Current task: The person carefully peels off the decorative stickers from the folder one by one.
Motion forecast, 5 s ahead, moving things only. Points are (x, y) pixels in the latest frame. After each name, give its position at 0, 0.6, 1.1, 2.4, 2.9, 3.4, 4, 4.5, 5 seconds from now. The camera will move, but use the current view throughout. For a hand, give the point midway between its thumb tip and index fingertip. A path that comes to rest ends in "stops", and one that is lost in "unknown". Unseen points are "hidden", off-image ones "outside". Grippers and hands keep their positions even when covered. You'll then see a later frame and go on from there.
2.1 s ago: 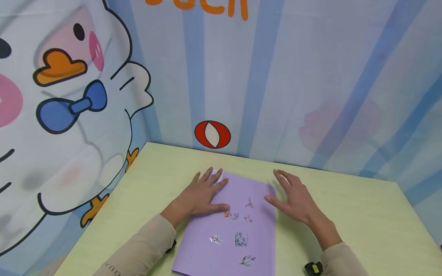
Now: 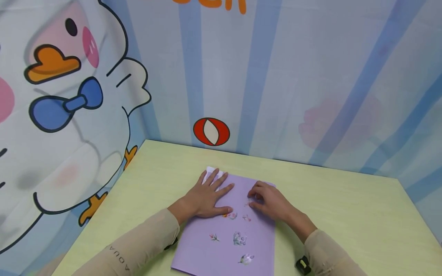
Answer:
small flower sprig sticker: (247, 203) (248, 203) (249, 204) (250, 202) (250, 200) (253, 198) (275, 184) (283, 177) (284, 177)
right hand: (246, 195) (247, 196) (246, 195) (249, 197) (249, 196) (252, 192) (273, 177) (280, 173) (281, 172)

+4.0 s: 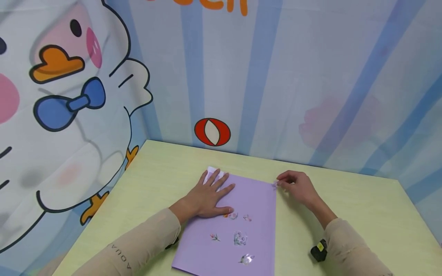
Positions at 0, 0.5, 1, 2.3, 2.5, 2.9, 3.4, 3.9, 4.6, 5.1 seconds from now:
small flower sprig sticker: (275, 184) (283, 178) stops
right hand: (273, 178) (280, 173) (281, 172) (280, 170) (275, 169) (258, 171) (240, 182) (227, 196) (223, 203) (224, 203)

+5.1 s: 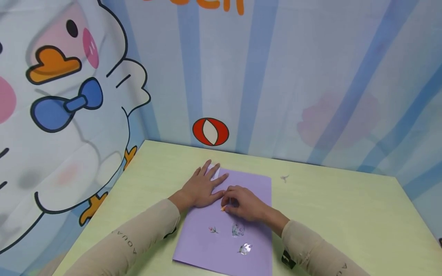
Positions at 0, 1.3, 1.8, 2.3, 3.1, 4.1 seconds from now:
orange flower sticker: (225, 209) (229, 208) (229, 206) (228, 204) (231, 200) (235, 197)
right hand: (223, 202) (225, 199) (226, 197) (226, 196) (227, 191) (235, 190)

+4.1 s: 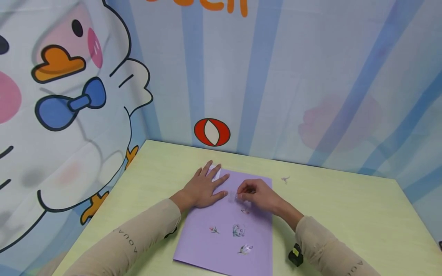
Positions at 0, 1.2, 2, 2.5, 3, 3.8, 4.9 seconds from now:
orange flower sticker: (236, 198) (274, 174) (290, 173) (296, 176) (301, 179) stops
right hand: (236, 191) (273, 173) (287, 172) (294, 175) (298, 177) (297, 175) (253, 185)

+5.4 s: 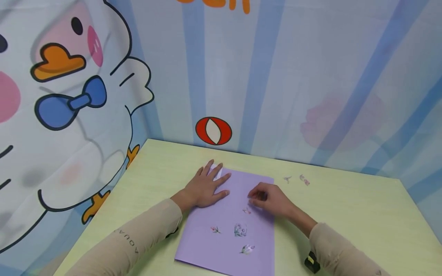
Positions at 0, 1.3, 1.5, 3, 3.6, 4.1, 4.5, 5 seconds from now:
small pink flower sticker: (247, 210) (246, 210) (247, 209) (248, 203) (265, 195) (286, 183) (300, 182) (313, 182)
right hand: (247, 194) (245, 203) (245, 202) (248, 197) (265, 189) (283, 180) (296, 178) (309, 178)

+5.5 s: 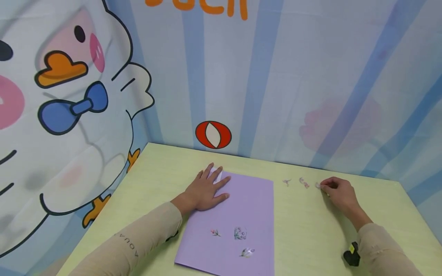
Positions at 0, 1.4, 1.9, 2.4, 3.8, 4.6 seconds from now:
right hand: (313, 182) (313, 182) (314, 181) (309, 175) (247, 208) (237, 220)

